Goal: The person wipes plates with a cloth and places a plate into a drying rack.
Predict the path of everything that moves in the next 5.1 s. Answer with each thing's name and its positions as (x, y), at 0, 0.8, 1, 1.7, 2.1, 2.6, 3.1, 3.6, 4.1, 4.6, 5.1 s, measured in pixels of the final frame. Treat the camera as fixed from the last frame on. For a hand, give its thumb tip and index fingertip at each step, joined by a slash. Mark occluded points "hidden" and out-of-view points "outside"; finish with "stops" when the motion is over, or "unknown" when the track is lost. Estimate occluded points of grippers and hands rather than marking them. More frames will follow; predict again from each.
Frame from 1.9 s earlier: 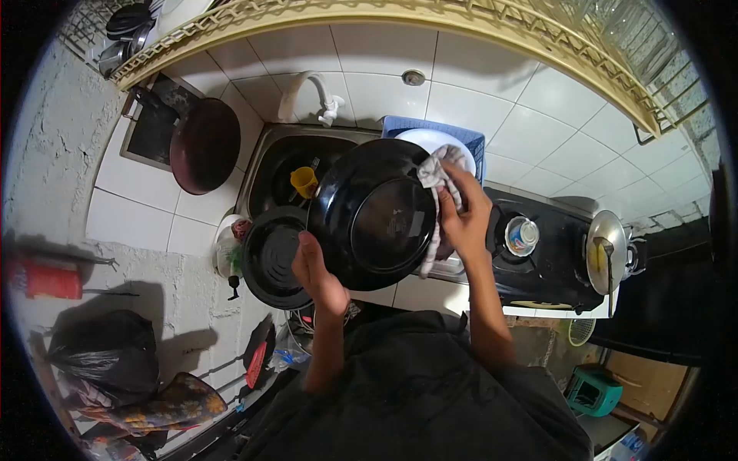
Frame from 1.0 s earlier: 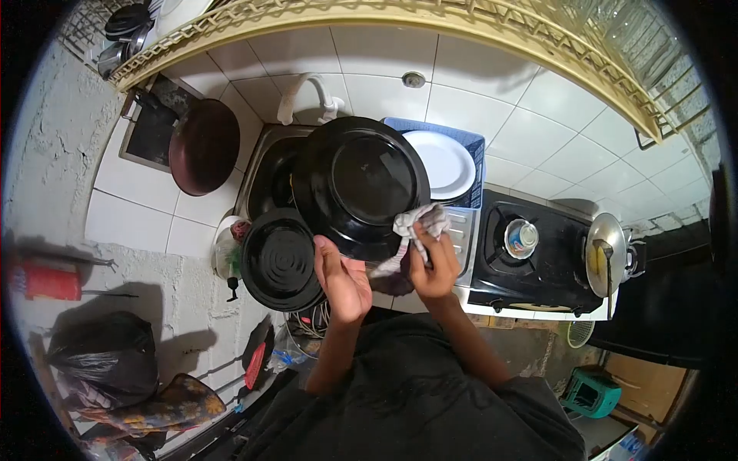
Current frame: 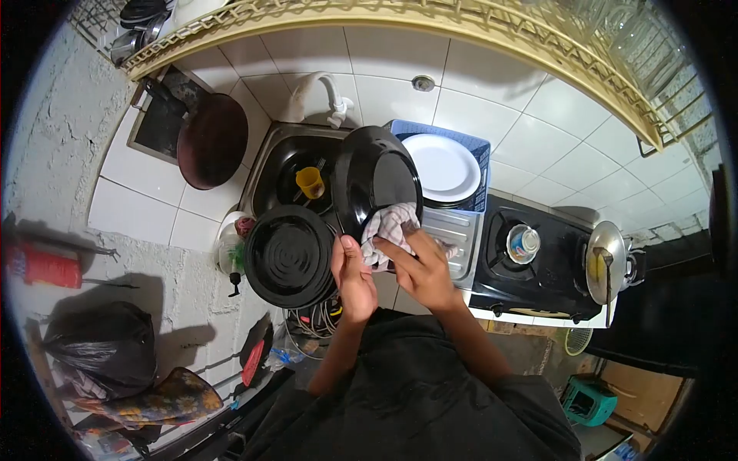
glossy black plate: (374, 182) (381, 214) (379, 226) (379, 242) (389, 232) (385, 233) (387, 228) (383, 211) (379, 191) (374, 191) (376, 212)
checked white dish cloth: (387, 229) (416, 189) (401, 201) (400, 200) (422, 190) (416, 184) (427, 179) (449, 197) (421, 235) (406, 222) (413, 195)
left hand: (345, 237)/(357, 246) (353, 232)/(359, 247) (351, 231)/(355, 250) (355, 233)/(355, 258) (350, 234)/(349, 260) (343, 230)/(342, 256) (336, 226)/(335, 256) (317, 229)/(328, 248) (327, 228)/(346, 228) (331, 233)/(343, 251) (331, 232)/(342, 256)
right hand: (397, 265)/(380, 244) (427, 206)/(412, 177) (419, 221)/(399, 197) (415, 218)/(398, 204) (433, 203)/(420, 182) (432, 212)/(415, 195) (440, 198)/(430, 181) (450, 206)/(449, 192) (419, 249)/(423, 235) (417, 246)/(406, 219) (420, 216)/(411, 187)

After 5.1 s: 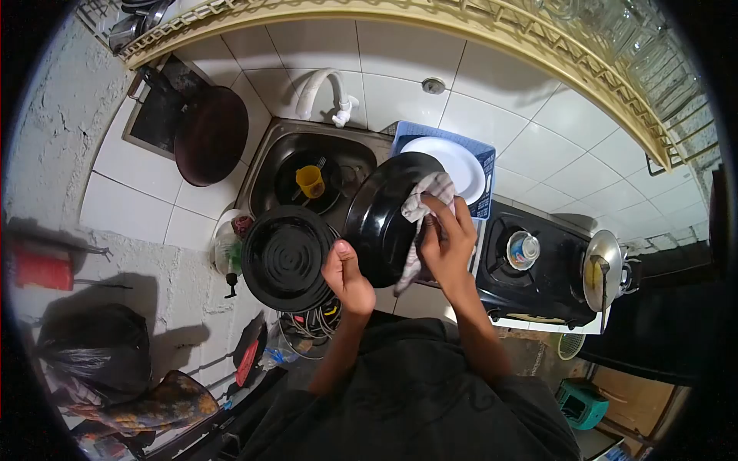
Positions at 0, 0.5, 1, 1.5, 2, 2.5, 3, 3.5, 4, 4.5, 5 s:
glossy black plate: (387, 219) (392, 207) (381, 212) (381, 220) (374, 225) (382, 230) (387, 232) (390, 235) (387, 219) (389, 196) (379, 189)
checked white dish cloth: (426, 203) (399, 238) (433, 226) (404, 206) (408, 198) (423, 190) (423, 185) (433, 187) (452, 184) (459, 201) (423, 235)
left hand: (340, 239)/(350, 263) (324, 233)/(334, 258) (309, 237)/(325, 261) (318, 238)/(330, 265) (327, 234)/(335, 262) (341, 233)/(343, 260) (344, 231)/(347, 260) (337, 238)/(339, 266) (317, 234)/(329, 258) (328, 236)/(347, 235) (339, 235)/(349, 248)
right hand: (431, 224)/(425, 195) (407, 268)/(388, 248) (440, 254)/(429, 229) (411, 240)/(392, 217) (422, 215)/(407, 190) (435, 204)/(422, 184) (435, 211)/(423, 184) (441, 211)/(433, 189) (457, 209)/(452, 187) (456, 222)/(460, 199) (423, 261)/(421, 239)

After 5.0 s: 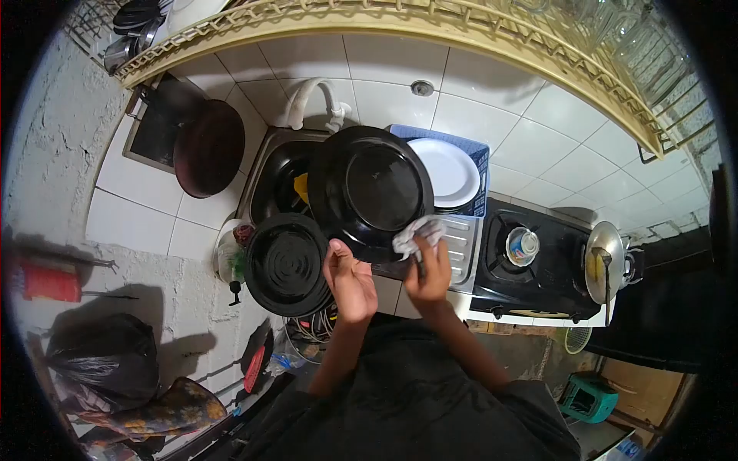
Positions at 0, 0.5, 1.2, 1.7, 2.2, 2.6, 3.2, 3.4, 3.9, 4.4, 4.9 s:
glossy black plate: (370, 194) (371, 194) (372, 227) (376, 236) (372, 249) (375, 256) (375, 251) (379, 246) (382, 253) (386, 254) (391, 255)
checked white dish cloth: (416, 236) (394, 245) (389, 199) (413, 190) (392, 208) (394, 214) (406, 209) (422, 204) (407, 210) (426, 207) (425, 222)
left hand: (334, 239)/(344, 252) (344, 250)/(344, 261) (348, 253)/(356, 275) (332, 258)/(337, 281) (337, 257)/(343, 277) (342, 256)/(344, 278) (340, 260)/(344, 280) (342, 260)/(346, 280) (347, 259)/(348, 281) (349, 265)/(352, 283) (355, 267)/(352, 289)
right hand: (417, 262)/(414, 240) (401, 273)/(386, 253) (404, 229)/(383, 203) (424, 204)/(411, 176) (412, 237)/(392, 214) (415, 243)/(391, 221) (421, 237)/(400, 218) (433, 225)/(420, 201) (421, 243)/(404, 223) (436, 230)/(424, 207) (436, 247)/(423, 224)

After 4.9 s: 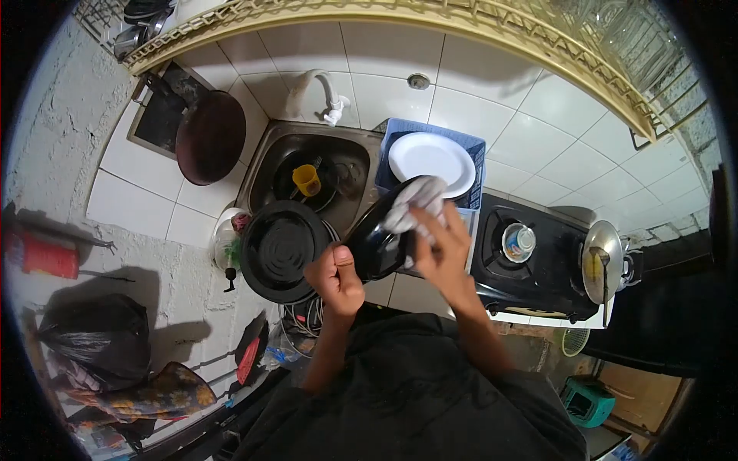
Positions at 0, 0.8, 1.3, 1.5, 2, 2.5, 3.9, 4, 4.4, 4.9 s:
glossy black plate: (379, 235) (381, 234) (378, 227) (382, 223) (372, 237) (379, 229) (378, 219) (377, 221) (365, 210) (360, 187)
checked white dish cloth: (414, 203) (410, 187) (411, 180) (429, 175) (404, 199) (429, 181) (432, 175) (426, 174) (431, 181) (425, 206)
left hand: (344, 245)/(341, 269) (346, 233)/(345, 260) (343, 229)/(341, 257) (341, 233)/(339, 262) (334, 238)/(333, 265) (337, 241)/(335, 267) (334, 232)/(332, 261) (336, 229)/(334, 256) (302, 219)/(308, 245) (314, 225)/(323, 235)
right hand: (425, 230)/(411, 204) (426, 218)/(406, 196) (420, 207)/(406, 184) (433, 198)/(427, 168) (420, 219)/(405, 196) (430, 206)/(424, 182) (435, 193)/(426, 169) (433, 195)/(424, 173) (435, 199)/(430, 179) (428, 218)/(431, 199)

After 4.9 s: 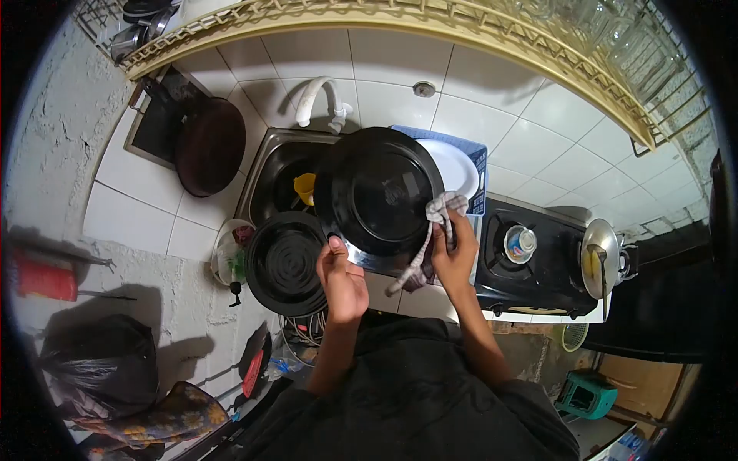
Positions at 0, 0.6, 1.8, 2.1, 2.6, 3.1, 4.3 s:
glossy black plate: (378, 198) (373, 200) (376, 252) (383, 264) (399, 240) (415, 233) (404, 241)
checked white dish cloth: (441, 214) (397, 249) (396, 208) (398, 210) (439, 192) (452, 196) (436, 195)
left hand: (333, 238)/(342, 247) (353, 251)/(361, 262) (352, 250)/(353, 274) (357, 250)/(356, 273) (367, 249)/(365, 276) (380, 245)/(374, 271) (376, 246)/(371, 271)
right hand: (443, 226)/(447, 208) (399, 283)/(388, 261) (416, 230)/(395, 210) (405, 247)/(379, 231) (448, 210)/(440, 186) (461, 220)/(453, 196) (449, 213)/(443, 193)

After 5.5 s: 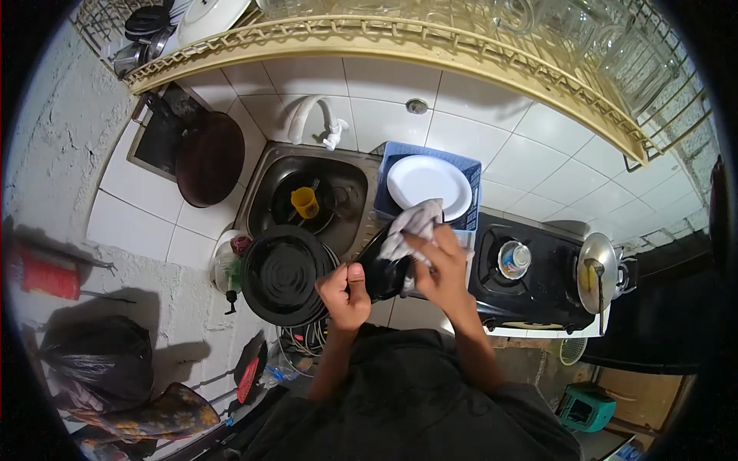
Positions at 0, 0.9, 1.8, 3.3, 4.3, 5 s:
glossy black plate: (383, 265) (386, 256) (383, 212) (356, 274) (360, 265) (373, 264)
checked white dish cloth: (411, 227) (443, 211) (416, 257) (370, 251) (403, 231) (409, 223)
left hand: (356, 262)/(351, 283) (336, 265)/(334, 287) (350, 256)/(346, 257) (322, 287)/(330, 304) (322, 281)/(326, 299) (342, 268)/(344, 289)
right hand: (421, 259)/(408, 237) (443, 220)/(443, 202) (415, 278)/(413, 258) (388, 274)/(364, 257) (411, 246)/(410, 227) (420, 250)/(411, 227)

